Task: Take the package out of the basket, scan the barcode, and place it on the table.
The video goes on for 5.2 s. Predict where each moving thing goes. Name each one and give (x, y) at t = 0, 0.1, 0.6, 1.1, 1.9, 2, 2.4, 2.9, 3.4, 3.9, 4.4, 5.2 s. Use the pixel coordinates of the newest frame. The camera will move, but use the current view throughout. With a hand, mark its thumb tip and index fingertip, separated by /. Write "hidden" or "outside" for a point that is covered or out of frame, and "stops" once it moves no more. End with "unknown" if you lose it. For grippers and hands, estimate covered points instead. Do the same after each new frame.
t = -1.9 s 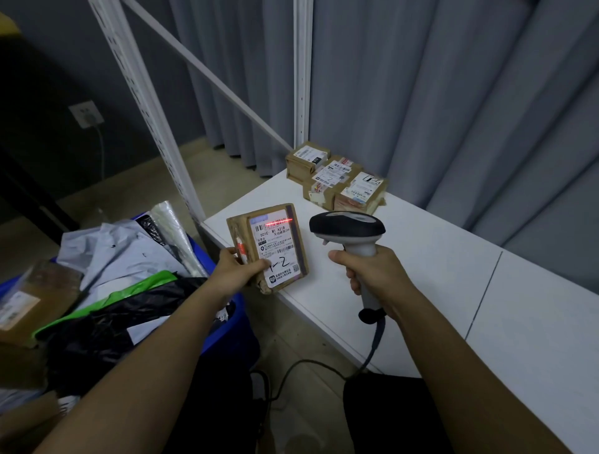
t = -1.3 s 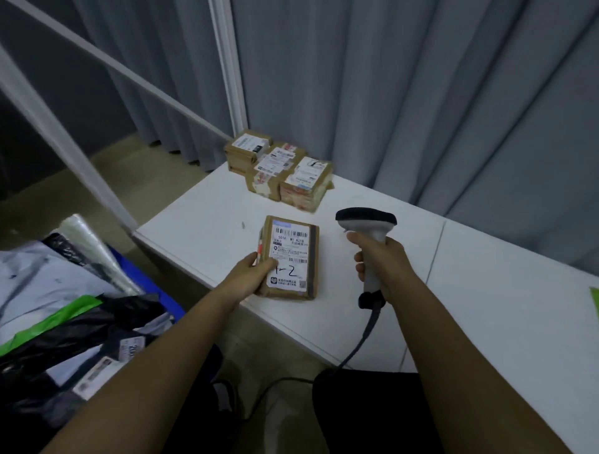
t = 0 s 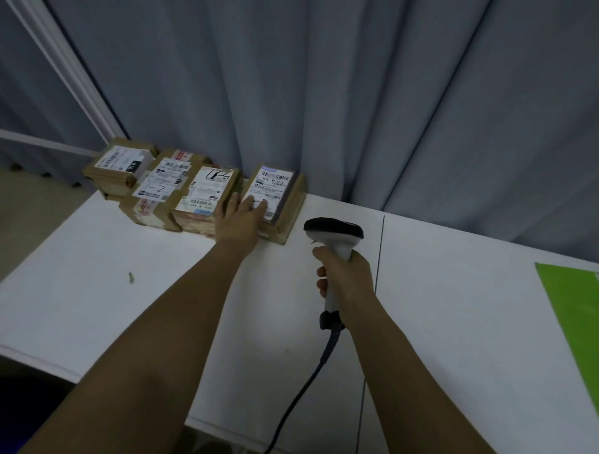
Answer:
handheld barcode scanner: (335, 240) (335, 241) (315, 236) (319, 235) (272, 235) (239, 242) outside outside outside outside outside (32, 304)
cardboard box marked 1-2: (275, 200) (276, 199) (265, 198) (269, 194) (254, 192) stops
cardboard box with red-printed tape and black-marked label: (206, 198) (206, 198) (214, 186) (207, 181) stops
left hand: (256, 221)/(265, 195) (257, 218)/(263, 193) (219, 217)/(216, 187) (274, 220)/(273, 198) (210, 233)/(210, 206) (177, 249)/(178, 226) outside outside outside outside outside outside
right hand: (314, 250)/(318, 257) (314, 252)/(318, 258) (295, 249)/(298, 254) (300, 247)/(304, 253) (252, 251)/(256, 256) (218, 262)/(225, 267) outside outside outside outside outside outside/(5, 367)

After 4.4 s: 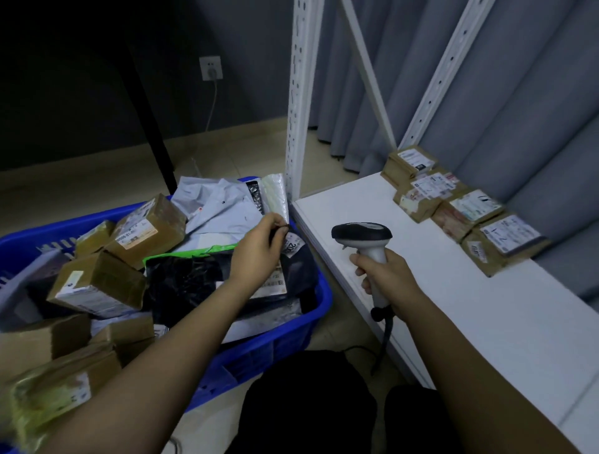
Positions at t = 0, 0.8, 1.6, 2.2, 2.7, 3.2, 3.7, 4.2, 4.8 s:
handheld barcode scanner: (367, 243) (538, 234) (571, 269) (528, 285) (538, 285) outside outside (547, 333) outside
small dark gray mailer: (279, 270) (440, 260) (442, 249) (422, 225) (423, 219) (504, 283) (567, 379) (583, 425) outside
left hand: (284, 227)/(284, 230) (434, 206)/(422, 194) (403, 210)/(407, 206) (387, 202)/(385, 201) (384, 200)/(386, 199) (466, 248)/(465, 251) (529, 305)/(512, 274) (544, 343)/(538, 341) outside
right hand: (352, 256)/(356, 258) (486, 250)/(496, 250) (541, 270)/(546, 268) (489, 293)/(503, 312) (501, 293)/(515, 314) (585, 310)/(589, 323) outside (562, 372)/(542, 354) outside

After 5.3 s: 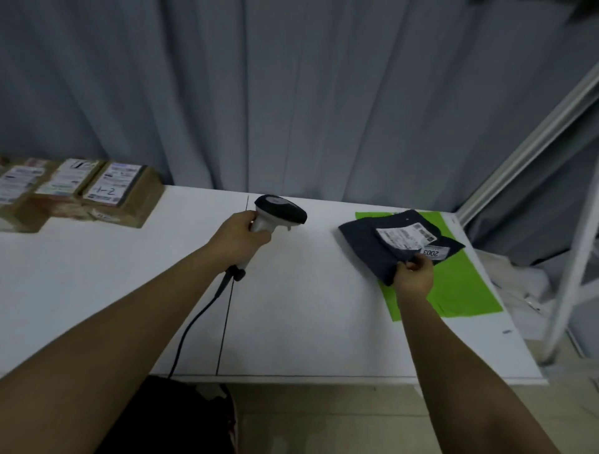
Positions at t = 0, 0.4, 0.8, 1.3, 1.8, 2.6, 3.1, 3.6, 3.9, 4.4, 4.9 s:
handheld barcode scanner: (274, 216) (260, 215) (6, 184) hidden hidden hidden hidden outside outside outside outside
left hand: (268, 231)/(267, 229) (253, 233)/(253, 225) (1, 229)/(7, 198) unknown
right hand: (396, 268)/(407, 261) (313, 270)/(319, 251) (46, 224)/(41, 207) unknown

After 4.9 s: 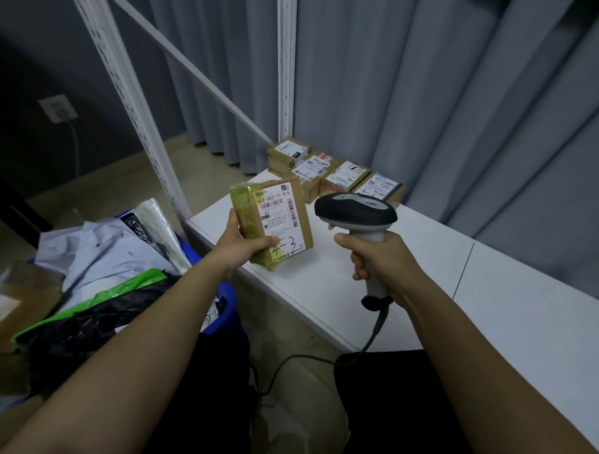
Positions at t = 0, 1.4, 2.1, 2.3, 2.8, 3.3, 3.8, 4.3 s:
handheld barcode scanner: (361, 223) (492, 259) (487, 244) (468, 237) (286, 230) (177, 264) (190, 248) (235, 231)
yellow-taped box marked 4-3: (273, 222) (396, 257) (407, 221) (414, 221) stops
small white plastic mailer: (184, 327) (184, 327) (184, 327) (184, 327) (184, 327) (184, 327) (193, 336) (183, 283)
left hand: (279, 241)/(255, 207) (375, 297)/(396, 275) (422, 236)/(420, 217) (400, 234)/(403, 222) (217, 258)/(224, 249) (124, 351)/(122, 335) (147, 347)/(144, 337) (129, 262)/(128, 265)
right hand: (337, 232)/(348, 248) (469, 261)/(471, 270) (463, 248)/(465, 254) (445, 240)/(446, 248) (274, 245)/(279, 249) (173, 281)/(179, 282) (185, 264)/(190, 268) (223, 247)/(229, 254)

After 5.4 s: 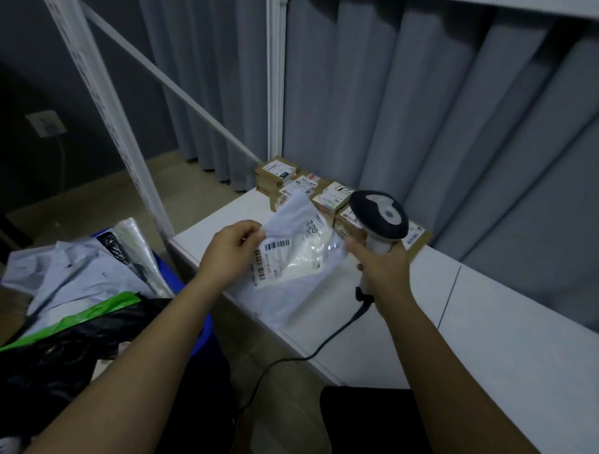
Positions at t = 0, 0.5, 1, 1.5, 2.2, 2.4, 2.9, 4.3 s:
handheld barcode scanner: (379, 224) (327, 243) (354, 231) (330, 260) (359, 257) (413, 245) outside (330, 236)
small white plastic mailer: (288, 259) (291, 301) (284, 266) (271, 265) (284, 263) (322, 260) (573, 346) hidden
left hand: (263, 229)/(268, 239) (298, 256)/(295, 251) (253, 237)/(252, 246) (240, 239)/(239, 253) (255, 236)/(257, 249) (290, 237)/(287, 251) (566, 306)/(563, 310) (246, 282)/(260, 268)
right hand: (346, 238)/(363, 231) (317, 271)/(327, 255) (335, 243)/(348, 237) (318, 284)/(327, 272) (341, 279)/(351, 270) (388, 259)/(398, 259) outside (301, 273)/(323, 229)

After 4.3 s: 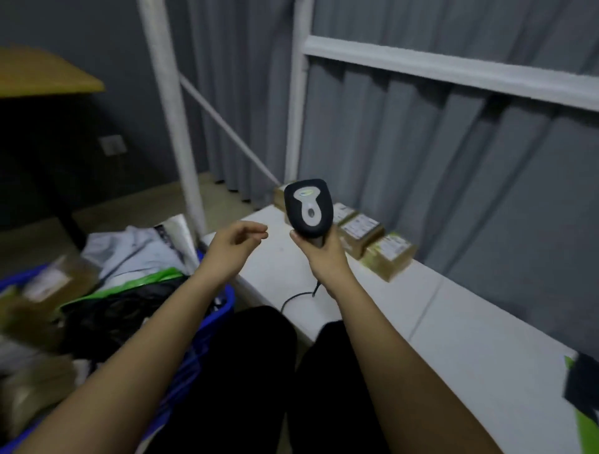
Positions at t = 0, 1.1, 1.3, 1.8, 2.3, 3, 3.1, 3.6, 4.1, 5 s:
handheld barcode scanner: (310, 213) (172, 262) (179, 255) (195, 237) (183, 213) (185, 227) (193, 225) (191, 237) (170, 242) (144, 239)
large black plastic mailer: (117, 314) (115, 312) (120, 306) (98, 246) (74, 220) (119, 248) (131, 251) (153, 268) (141, 274) (88, 220)
left hand: (257, 240)/(266, 232) (134, 302)/(129, 290) (135, 298)/(133, 301) (92, 225)/(99, 230) (17, 193)/(26, 200) (116, 193)/(122, 193) (140, 203)/(146, 204) (118, 276)/(102, 269) (77, 291)/(73, 295) (32, 207)/(27, 205)
right hand: (291, 232)/(307, 211) (164, 278)/(168, 276) (169, 271)/(172, 269) (178, 251)/(185, 246) (161, 227)/(180, 213) (167, 238)/(181, 228) (175, 236)/(187, 228) (179, 248)/(186, 243) (161, 256)/(163, 248) (134, 259)/(146, 258)

